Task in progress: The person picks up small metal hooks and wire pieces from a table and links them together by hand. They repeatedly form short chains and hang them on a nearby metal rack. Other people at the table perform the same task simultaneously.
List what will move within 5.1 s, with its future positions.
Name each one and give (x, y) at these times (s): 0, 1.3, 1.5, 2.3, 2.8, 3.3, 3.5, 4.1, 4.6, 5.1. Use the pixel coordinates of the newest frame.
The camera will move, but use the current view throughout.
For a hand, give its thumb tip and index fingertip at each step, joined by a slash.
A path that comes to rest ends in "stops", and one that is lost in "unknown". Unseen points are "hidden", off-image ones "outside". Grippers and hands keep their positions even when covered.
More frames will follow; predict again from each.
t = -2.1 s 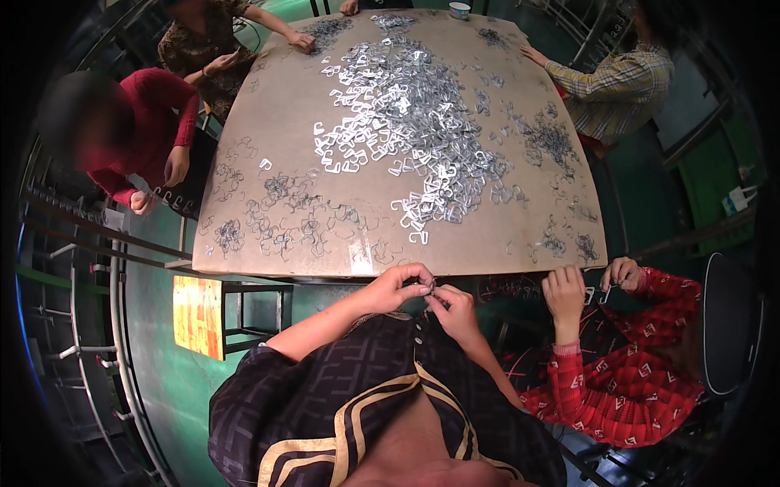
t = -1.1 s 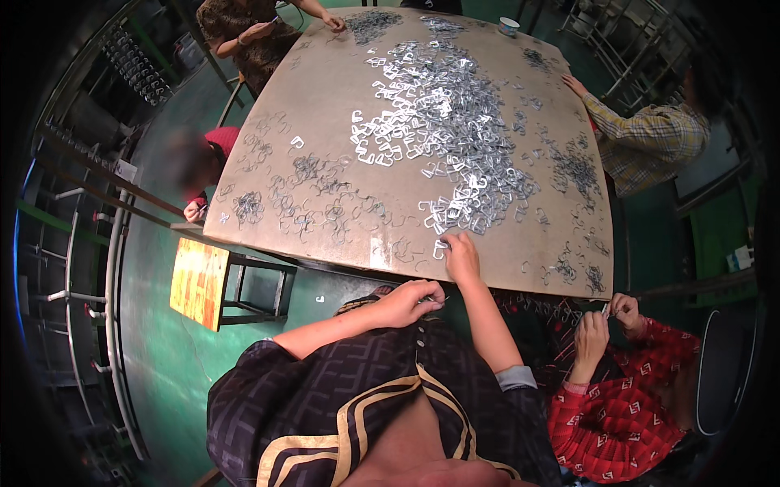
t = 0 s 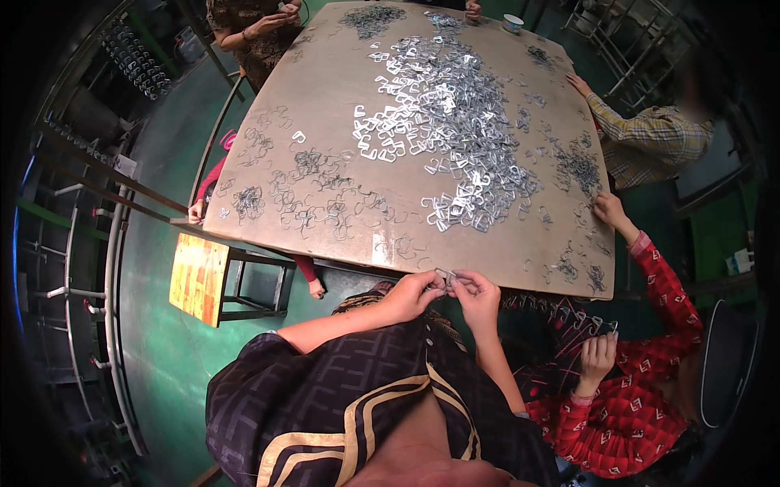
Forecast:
chain of linked metal hooks: (439, 285) (433, 299) (434, 295) (448, 299) (475, 322) (487, 340) (481, 344) (478, 345) (477, 336) hidden
left hand: (440, 293)/(438, 288) (395, 245)/(392, 244) (397, 240)/(393, 240) (446, 303)/(447, 295) (414, 276)/(410, 276) (433, 216)/(430, 216) (431, 213)/(429, 213) (429, 225)/(428, 223) (426, 232)/(426, 230) (420, 240)/(422, 238)
right hand: (453, 281)/(454, 275) (445, 304)/(447, 296) (443, 302)/(448, 289) (444, 304)/(455, 295) (471, 327)/(479, 327) (482, 344)/(489, 346) (477, 348)/(482, 349) (472, 350)/(478, 351) (471, 339)/(478, 339) unknown

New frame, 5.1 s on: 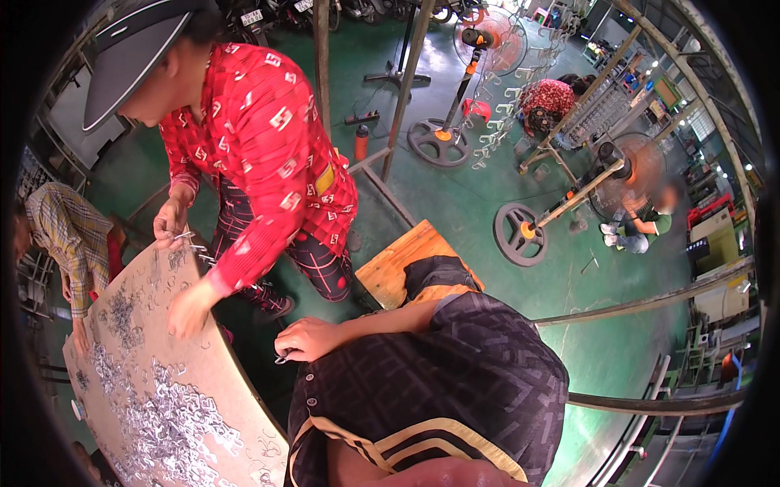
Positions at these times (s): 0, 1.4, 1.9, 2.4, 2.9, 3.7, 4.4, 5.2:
chain of linked metal hooks: hidden (273, 385) (270, 408) (275, 399) (256, 369) (268, 399) (271, 401) (278, 411)
flat silver metal hook: hidden hidden hidden hidden (248, 364) (265, 400) hidden hidden
left hand: (274, 412)/(272, 410) (275, 385)/(268, 386) (272, 400)/(266, 400) (273, 399)/(272, 400) (271, 372)/(266, 370) (282, 399)/(276, 401) (263, 452)/(267, 451) (275, 419)/(274, 421)

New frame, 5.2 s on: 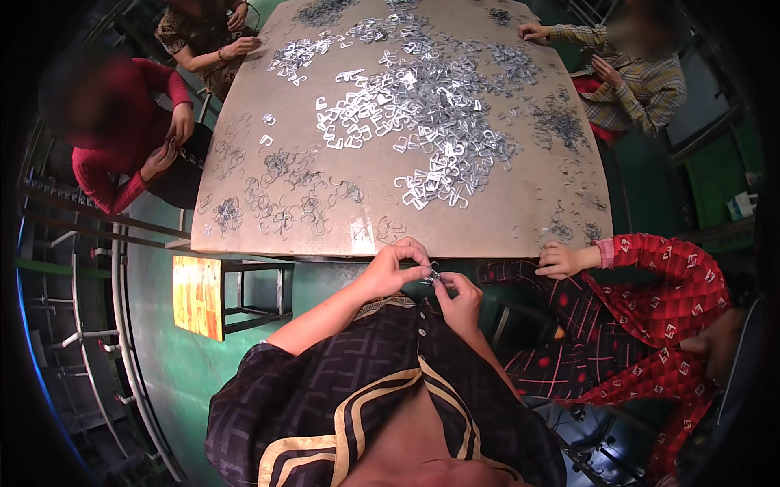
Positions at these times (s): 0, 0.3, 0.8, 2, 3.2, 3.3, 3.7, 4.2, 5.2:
chain of linked metal hooks: (431, 278) (429, 274) (414, 284) (445, 272) (416, 273) (418, 270) (410, 272) (417, 273) (422, 277)
left hand: (427, 271)/(424, 267) (425, 274)/(424, 269) (425, 289)/(424, 287) (448, 208)/(443, 205) (249, 207)/(244, 204) (296, 203)/(295, 198) (389, 202)/(386, 203) (388, 233)/(385, 214) (349, 193)/(349, 189)
right hand: (438, 281)/(441, 276) (434, 280)/(437, 276) (452, 200)/(461, 190) (471, 275)/(468, 265) (438, 274)/(432, 267) (436, 274)/(430, 266) (433, 279)/(427, 271) (432, 278)/(427, 269) (436, 278)/(432, 267)

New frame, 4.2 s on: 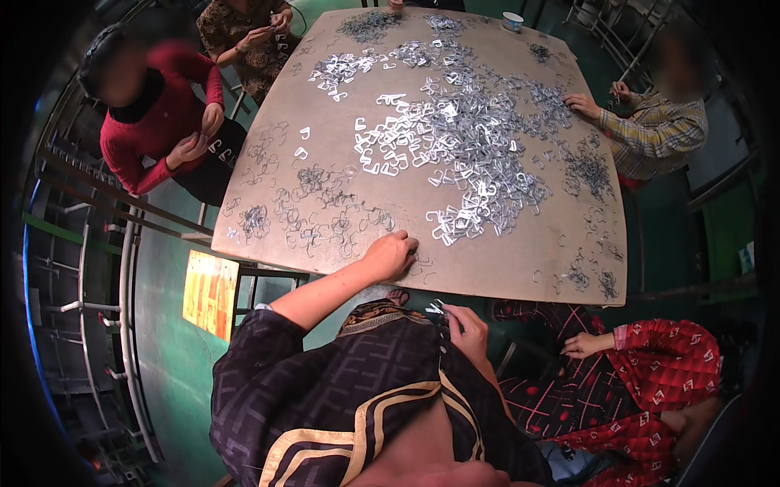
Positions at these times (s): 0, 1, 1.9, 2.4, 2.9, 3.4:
chain of linked metal hooks: (438, 309) (441, 313) (466, 304) (449, 305) (437, 303) (447, 304)
left hand: (412, 265)/(412, 245) (379, 220)/(379, 215) (458, 295)/(457, 288) (456, 310)/(456, 304) (444, 309)/(443, 303) (454, 309)/(452, 304)
right hand: (451, 315)/(447, 307) (455, 316)/(453, 305) (473, 313)/(487, 289) (484, 293)/(490, 272) (479, 228)/(477, 218) (489, 241)/(488, 242)

